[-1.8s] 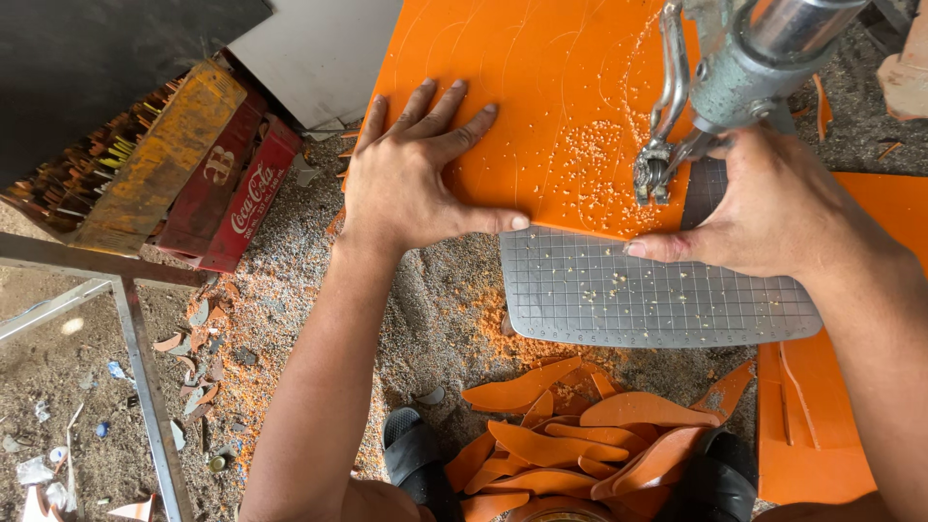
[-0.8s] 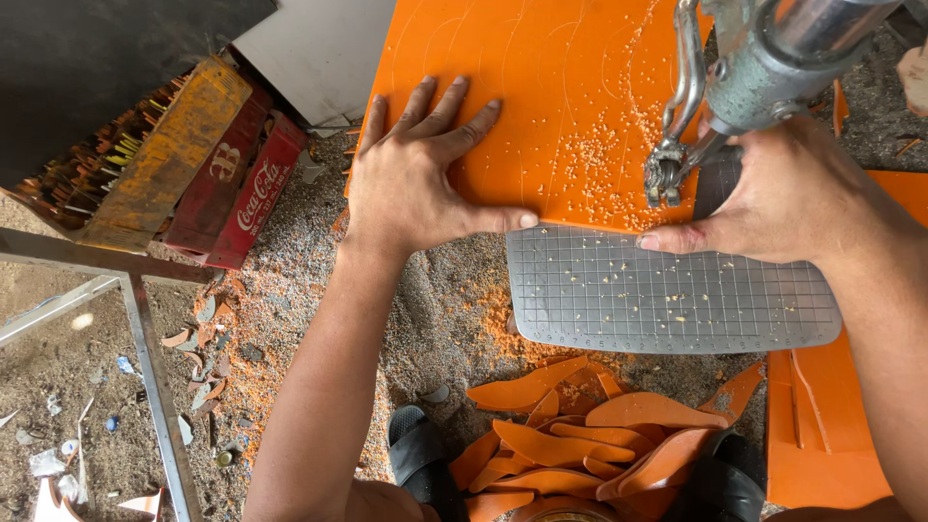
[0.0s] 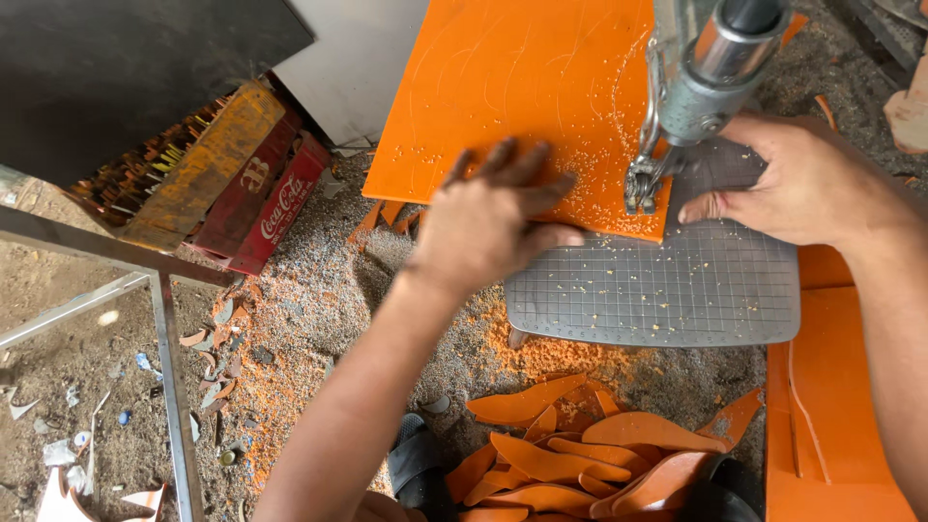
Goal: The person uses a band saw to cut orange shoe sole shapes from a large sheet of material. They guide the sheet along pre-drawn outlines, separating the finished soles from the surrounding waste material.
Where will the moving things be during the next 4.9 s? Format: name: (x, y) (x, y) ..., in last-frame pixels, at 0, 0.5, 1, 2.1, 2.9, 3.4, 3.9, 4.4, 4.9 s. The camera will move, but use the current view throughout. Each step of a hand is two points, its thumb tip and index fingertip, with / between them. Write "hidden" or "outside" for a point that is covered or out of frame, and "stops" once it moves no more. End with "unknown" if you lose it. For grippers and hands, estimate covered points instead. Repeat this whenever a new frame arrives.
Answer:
large orange sheet with drawn outlines: (525, 90) (517, 103) (524, 103) (540, 91) (544, 90) (543, 90) (535, 83) (539, 72) (516, 97)
left hand: (581, 243)/(571, 179) (604, 248)/(587, 200) (618, 253)/(598, 208) (616, 239)/(607, 191) (626, 238)/(617, 187) (626, 237)/(617, 187) (633, 222)/(617, 176) (662, 207)/(668, 141) (664, 202)/(663, 133)
right hand: (686, 219)/(688, 145) (670, 197)/(659, 176) (685, 195)/(688, 164) (686, 200)/(687, 178) (723, 176)/(722, 168) (722, 172)/(725, 166) (711, 160)/(715, 158) (690, 140)/(667, 81) (755, 38)/outside

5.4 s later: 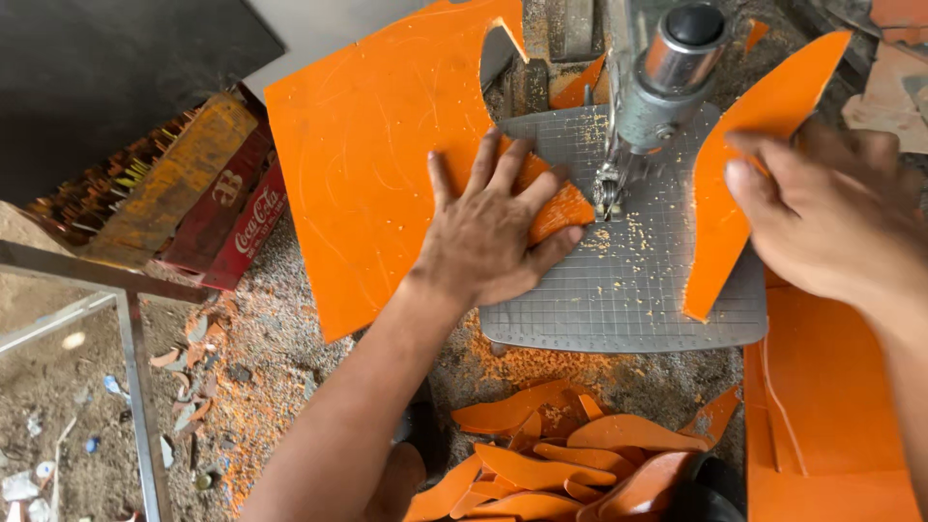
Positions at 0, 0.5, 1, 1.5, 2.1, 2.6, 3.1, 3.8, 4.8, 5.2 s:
large orange sheet with drawn outlines: (399, 160) (385, 168) (370, 175) (365, 177) (370, 170) (374, 173) (377, 172) (382, 173) (391, 174) (393, 172)
curved orange shoe sole piece: (740, 152) (683, 166) (662, 152) (628, 156) (627, 164) (628, 167) (630, 174) (658, 188) (749, 146) (752, 153)
left hand: (584, 232)/(559, 181) (554, 271)/(544, 204) (548, 269)/(537, 204) (555, 265)/(541, 203) (559, 258)/(547, 199) (562, 258)/(550, 198) (567, 260)/(553, 197) (569, 263)/(555, 199) (576, 264)/(561, 201) (577, 264)/(562, 200)
right hand: (724, 198)/(749, 144) (643, 278)/(635, 188) (632, 242)/(610, 164) (622, 228)/(592, 138) (621, 231)/(592, 159) (623, 227)/(602, 98) (624, 221)/(617, 150) (622, 228)/(636, 176) (627, 231)/(662, 135) (621, 227)/(660, 143)

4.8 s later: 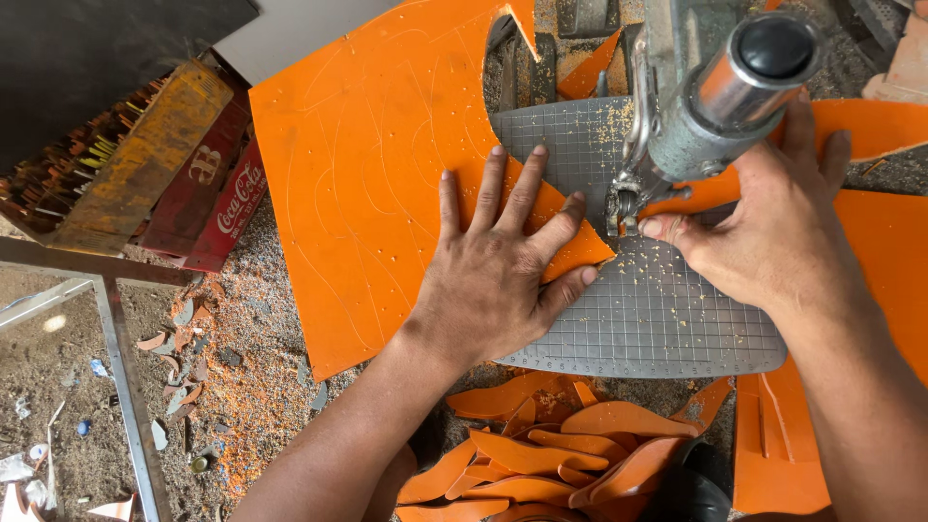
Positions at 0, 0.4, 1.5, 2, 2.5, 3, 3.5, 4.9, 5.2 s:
large orange sheet with drawn outlines: (389, 167) (391, 164) (389, 162) (391, 162) (397, 161) (387, 160) (392, 157) (416, 209) (421, 213)
curved orange shoe sole piece: (798, 145) (799, 156) (792, 180) (790, 181) (784, 170) (786, 166) (785, 174) (716, 322) (655, 444)
left hand: (596, 275)/(580, 201) (596, 275)/(581, 200) (594, 267)/(576, 193) (594, 266)/(579, 196) (592, 260)/(577, 190) (589, 254)/(575, 189) (586, 248)/(572, 184) (592, 335)/(574, 263) (542, 326)/(561, 256)
right hand: (648, 233)/(696, 126) (642, 229)/(693, 136) (644, 232)/(675, 169) (647, 233)/(685, 165) (640, 228)/(670, 159) (636, 223)/(666, 160) (639, 217)/(667, 144) (673, 324)/(732, 293) (628, 424)/(671, 388)

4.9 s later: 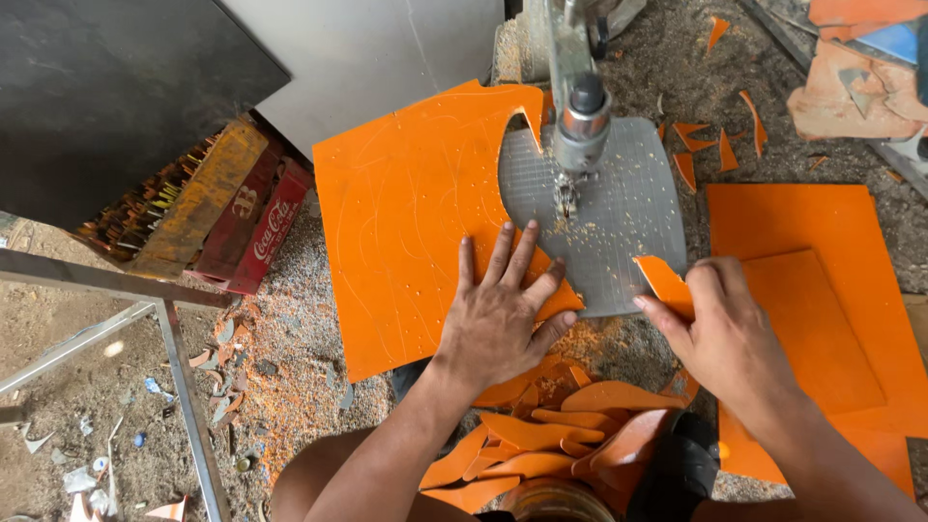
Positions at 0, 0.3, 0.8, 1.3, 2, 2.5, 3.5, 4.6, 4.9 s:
large orange sheet with drawn outlines: (423, 225) (427, 228) (434, 240) (476, 300) (633, 407) (678, 399) (716, 376) (732, 327) (712, 326)
curved orange shoe sole piece: (689, 307) (648, 422) (639, 465) (639, 465) hidden hidden hidden hidden hidden
left hand: (575, 319)/(557, 261) (536, 317)/(547, 257) (536, 355)/(550, 280) (398, 217)/(374, 168) (463, 415)/(448, 368) (524, 395)/(539, 408) (633, 427)/(604, 387) (659, 411)/(623, 380) (635, 418)/(620, 375)
right hand: (644, 306)/(692, 277) (615, 396)/(651, 364) (580, 328)/(572, 290) (649, 331)/(645, 299) (766, 335)/(780, 308) (757, 284)/(773, 237) (611, 257)/(622, 199) (712, 469)/(682, 412) (708, 468)/(686, 402)

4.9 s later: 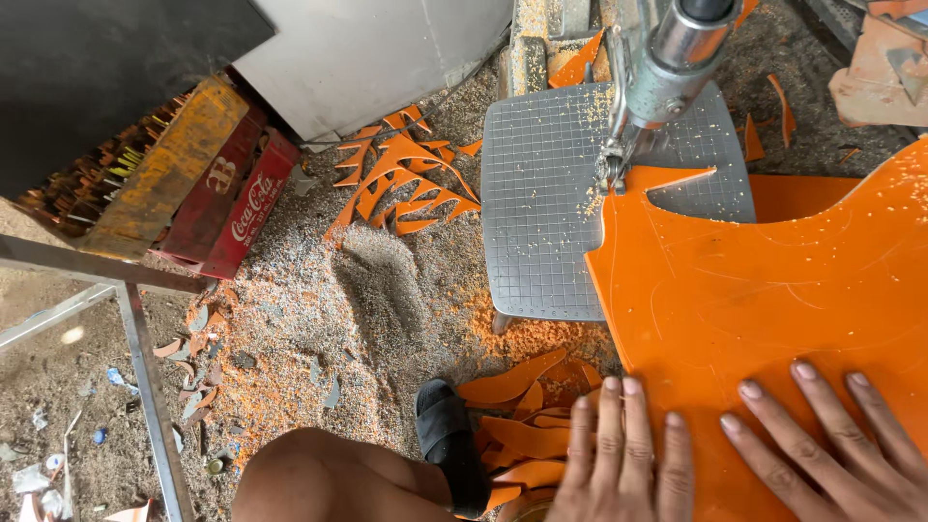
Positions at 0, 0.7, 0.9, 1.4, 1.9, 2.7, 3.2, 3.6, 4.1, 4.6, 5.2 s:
large orange sheet with drawn outlines: (776, 331) (773, 322) (773, 321) (784, 322) (778, 336) (776, 333) (777, 324) (779, 315) (785, 301) (791, 282) (796, 271)
left hand: (675, 441)/(657, 388) (705, 434)/(698, 390) (702, 430)/(698, 380) (679, 428)/(688, 369) (633, 435)/(650, 374) (664, 447)/(673, 381) (673, 440)/(686, 380) (684, 434)/(699, 373) (693, 432)/(712, 365) (716, 417)/(745, 361) (720, 414)/(755, 355)
right hand: (763, 504)/(735, 422) (774, 475)/(761, 403) (772, 481)/(757, 407) (776, 520)/(720, 448) (716, 490)/(679, 446) (716, 472)/(690, 441) (726, 479)/(702, 438) (742, 469)/(715, 432) (765, 474)/(733, 431) (794, 465)/(761, 415) (802, 461)/(765, 404)

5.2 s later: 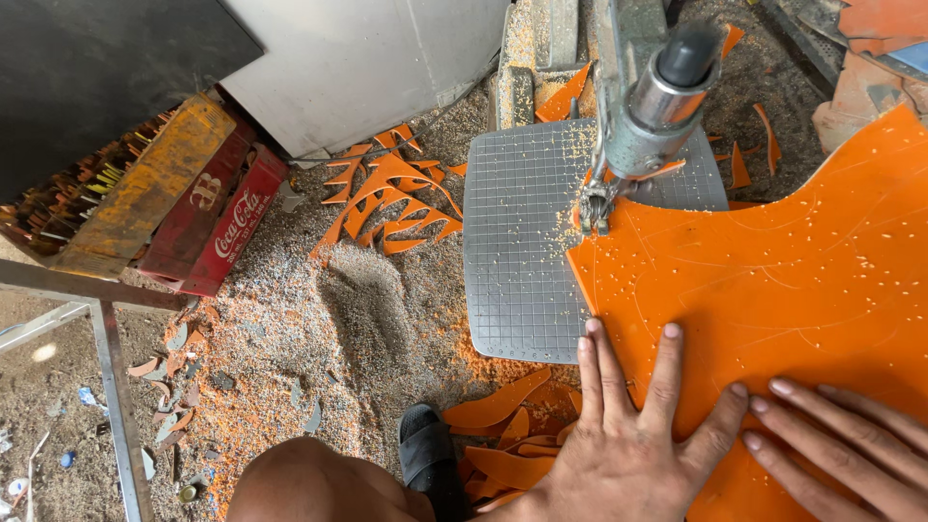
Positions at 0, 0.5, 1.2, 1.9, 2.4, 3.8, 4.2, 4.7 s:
large orange sheet with drawn outlines: (780, 307) (784, 298) (786, 292) (787, 284) (787, 280) (786, 264) (785, 258) (786, 253)
left hand: (706, 454)/(741, 392) (722, 467)/(744, 382) (724, 472)/(747, 369) (737, 476)/(754, 357) (736, 467)/(755, 353) (771, 518)/(747, 332) (781, 514)/(747, 325) (773, 510)/(749, 317)
right hand: (789, 501)/(751, 441) (791, 501)/(762, 419) (792, 515)/(773, 407) (800, 511)/(774, 398) (796, 516)/(780, 390) (783, 503)/(785, 370) (788, 498)/(789, 359) (787, 486)/(790, 348)

